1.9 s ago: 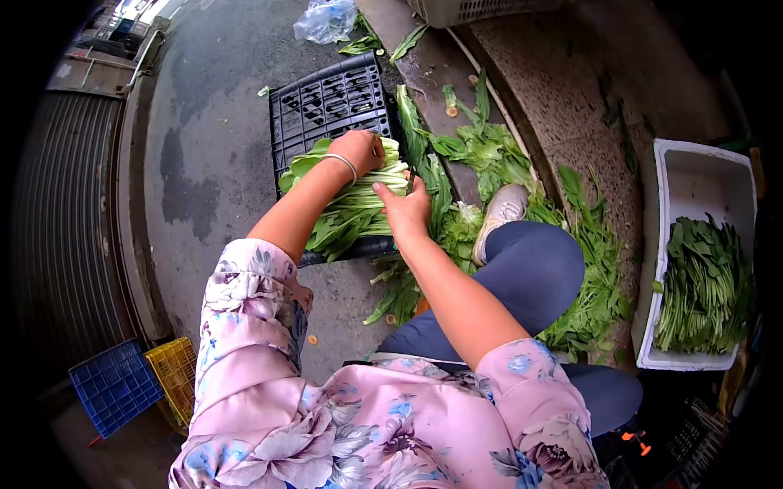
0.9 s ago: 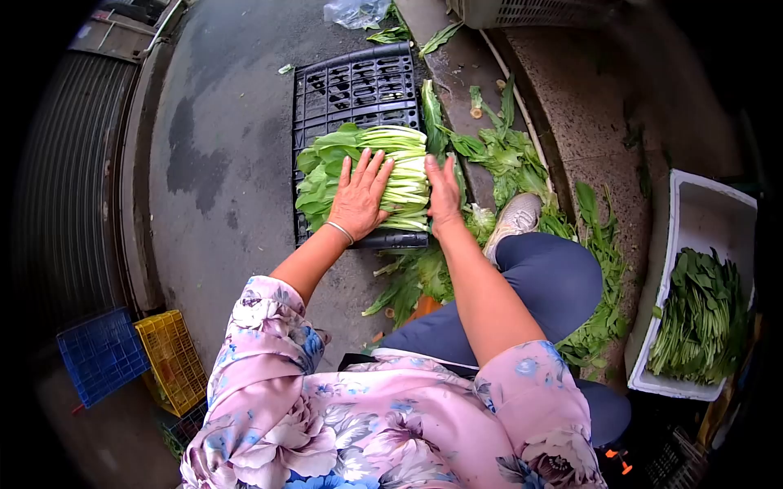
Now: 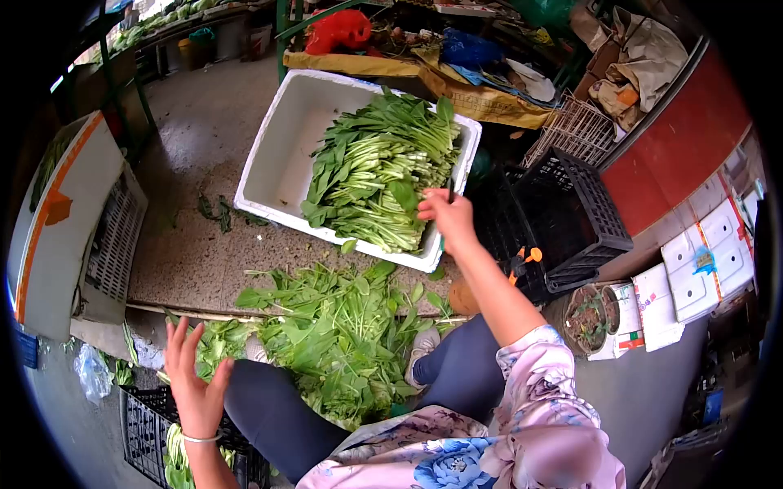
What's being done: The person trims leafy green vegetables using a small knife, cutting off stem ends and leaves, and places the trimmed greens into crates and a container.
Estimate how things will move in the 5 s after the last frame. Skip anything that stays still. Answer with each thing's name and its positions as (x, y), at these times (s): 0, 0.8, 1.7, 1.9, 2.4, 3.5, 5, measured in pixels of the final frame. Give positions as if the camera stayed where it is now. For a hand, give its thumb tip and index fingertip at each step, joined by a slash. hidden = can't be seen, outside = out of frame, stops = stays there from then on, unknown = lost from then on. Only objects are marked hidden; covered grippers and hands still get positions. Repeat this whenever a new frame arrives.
small knife with dark blade and green handle: (450, 196) (484, 146) (462, 155) (468, 150) (463, 139) (459, 141) (394, 248)
bunch of leafy greens with pale stems: hidden hidden hidden hidden (423, 131) (416, 126) (332, 224)
left hand: (227, 366)/(200, 328) (406, 246)/(400, 222) (430, 140)/(427, 151) (430, 129)/(428, 152) (424, 132)/(425, 147) (428, 124)/(430, 138) (318, 200)/(338, 190)
right hand: (426, 193)/(422, 194) (464, 147)/(464, 148) (454, 143)/(451, 138) (459, 137)/(455, 133) (454, 137)/(449, 143) (444, 138)/(444, 136) (387, 253)/(380, 216)

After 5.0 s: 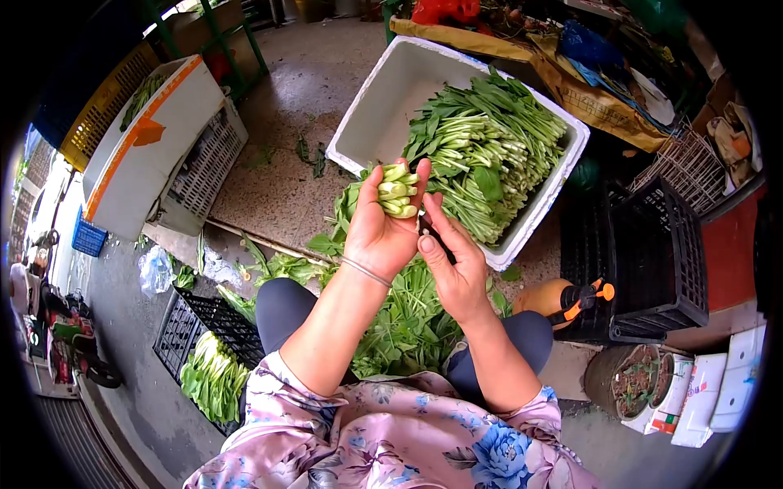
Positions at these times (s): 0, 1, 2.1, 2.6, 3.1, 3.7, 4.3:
small knife with dark blade and green handle: (433, 236) (444, 241) (506, 207) (532, 194) (555, 181) (551, 155) (564, 133)
bunch of leafy greens with pale stems: (384, 196) (396, 212) (403, 213) (425, 177) (479, 171) (510, 119) (516, 113)
left hand: (375, 168)/(397, 163) (404, 189)/(427, 184) (414, 190)/(422, 191) (451, 177)/(450, 172) (516, 168)/(514, 167) (538, 128)/(533, 132) (540, 114)/(537, 123)
right hand: (423, 239)/(429, 198) (432, 241)/(442, 205) (503, 209)/(509, 196) (528, 143)/(529, 144) (535, 175)/(530, 171) (562, 121)/(556, 128) (554, 127)/(555, 131)

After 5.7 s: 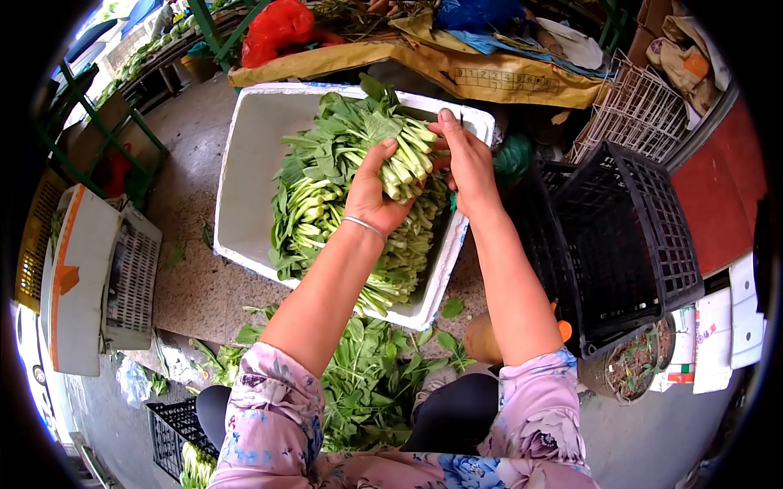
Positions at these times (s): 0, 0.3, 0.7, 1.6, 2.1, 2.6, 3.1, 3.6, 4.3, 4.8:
small knife with dark blade and green handle: (456, 183) (469, 131) (452, 130) (199, 358) (194, 406) hidden hidden hidden (228, 449) (231, 471)
bunch of leafy greens with pale stems: (379, 147) (354, 156) (301, 205) (146, 371) (134, 397) (130, 405) (162, 426) (194, 454) (211, 448) (208, 457)
left hand: (391, 139)/(408, 140) (345, 170)/(373, 149) (283, 252)/(334, 207) (143, 392)/(163, 330) (129, 410)/(135, 365) (203, 432)/(186, 412) (229, 461)/(213, 447) (239, 479)/(241, 462) outside/(259, 480) (243, 481)/(184, 425)
right hand: (447, 116)/(436, 134) (446, 113)/(439, 129) (404, 116)/(395, 133) (172, 373)/(182, 364) (147, 399)/(164, 363) (169, 473)/(150, 408) (198, 477)/(178, 444) (222, 484)/(201, 431) (247, 461)/(217, 434) (248, 475)/(205, 439)

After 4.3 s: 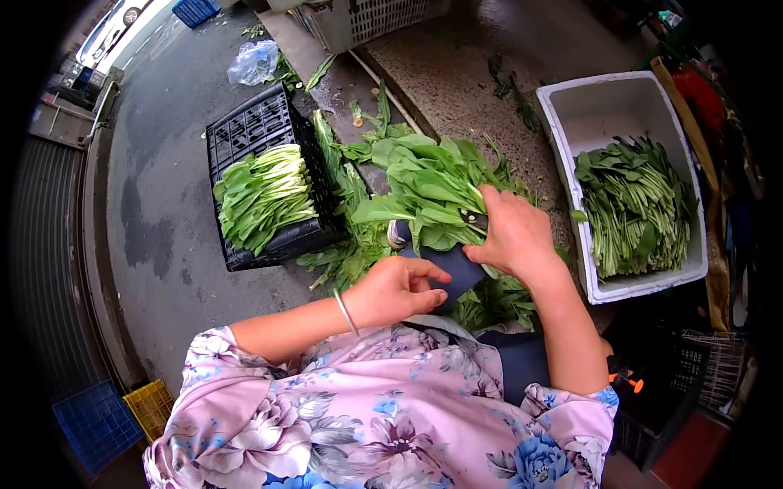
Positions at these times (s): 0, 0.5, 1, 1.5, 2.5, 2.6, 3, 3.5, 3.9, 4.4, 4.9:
small knife with dark blade and green handle: (475, 220) (467, 242) (528, 262) (530, 273) (508, 268) (501, 267) (505, 273) (503, 254) (526, 248) (519, 245) (510, 230)
bunch of leafy greens with pale stems: (443, 196) (462, 204) (463, 235) (465, 234) (455, 230) (454, 230) (453, 230) (456, 227) (460, 230) (454, 228) (451, 224)
left hand: (437, 308)/(440, 271) (448, 259)/(514, 164) (441, 257)/(481, 204) (446, 264)/(467, 190) (444, 263)/(460, 191) (441, 260)/(461, 189) (440, 256)/(460, 190) (448, 256)/(464, 194) (450, 258)/(465, 198) (448, 257)/(462, 196) (448, 256)/(458, 196)
right hand: (477, 248)/(491, 200) (469, 262)/(503, 196) (533, 265)/(518, 255) (526, 269)/(530, 250) (500, 272)/(511, 246) (497, 272)/(503, 249) (496, 281)/(510, 248) (493, 262)/(509, 231) (523, 254)/(536, 234) (511, 253)/(508, 219) (503, 237)/(499, 214)

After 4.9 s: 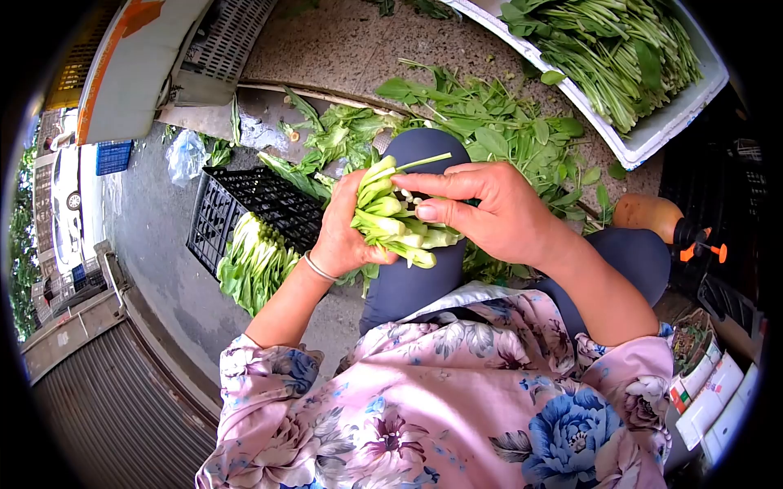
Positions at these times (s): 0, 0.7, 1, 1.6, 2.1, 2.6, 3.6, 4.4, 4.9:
small knife with dark blade and green handle: (431, 198) (440, 210) (427, 203) (444, 237) (431, 217) (437, 231) (449, 259) (531, 191) (497, 238)
bunch of leafy greens with pale stems: (385, 213) (395, 216) (393, 215) (398, 215) (396, 215) (396, 216) (404, 210) stops
left hand: (401, 252)/(378, 174) (413, 263)/(384, 172) (411, 260)/(383, 171) (415, 264)/(386, 172) (411, 253)/(386, 170) (412, 256)/(387, 171) (418, 265)/(387, 171) (414, 255)/(387, 175) (409, 252)/(375, 171)
right hand: (424, 216)/(402, 188) (435, 224)/(416, 178) (425, 217)/(403, 181) (437, 253)/(424, 195) (430, 238)/(421, 194) (435, 247)/(421, 197) (433, 273)/(436, 218) (526, 203)/(534, 168) (494, 254)/(491, 200)

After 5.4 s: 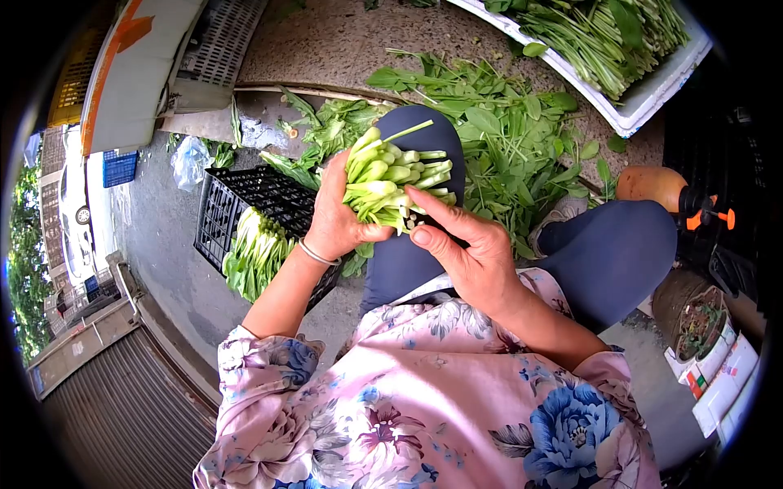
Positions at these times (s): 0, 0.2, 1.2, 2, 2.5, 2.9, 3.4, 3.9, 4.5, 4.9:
small knife with dark blade and green handle: (426, 221) (420, 215) (431, 169) (426, 165) (497, 115) (456, 119) (476, 161) (353, 137) (285, 133) (397, 118)
bunch of leafy greens with pale stems: (384, 183) (384, 184) (390, 188) (385, 186) (389, 188) (379, 190) (363, 196) (322, 198) (166, 225) (200, 234)
left hand: (396, 227)/(360, 150) (396, 227)/(360, 150) (404, 229)/(368, 152) (401, 223)/(367, 149) (399, 229)/(363, 153) (378, 231)/(348, 140) (408, 217)/(375, 152) (358, 210)/(304, 157) (171, 224)/(156, 202) (216, 227)/(197, 208)
right hand: (414, 237)/(412, 192) (413, 231)/(412, 190) (435, 183)/(429, 159) (426, 178)/(419, 156) (497, 122)/(489, 106) (416, 129)/(413, 120) (450, 167)/(445, 158) (329, 161)/(345, 158) (268, 152)/(281, 139) (371, 133)/(379, 122)

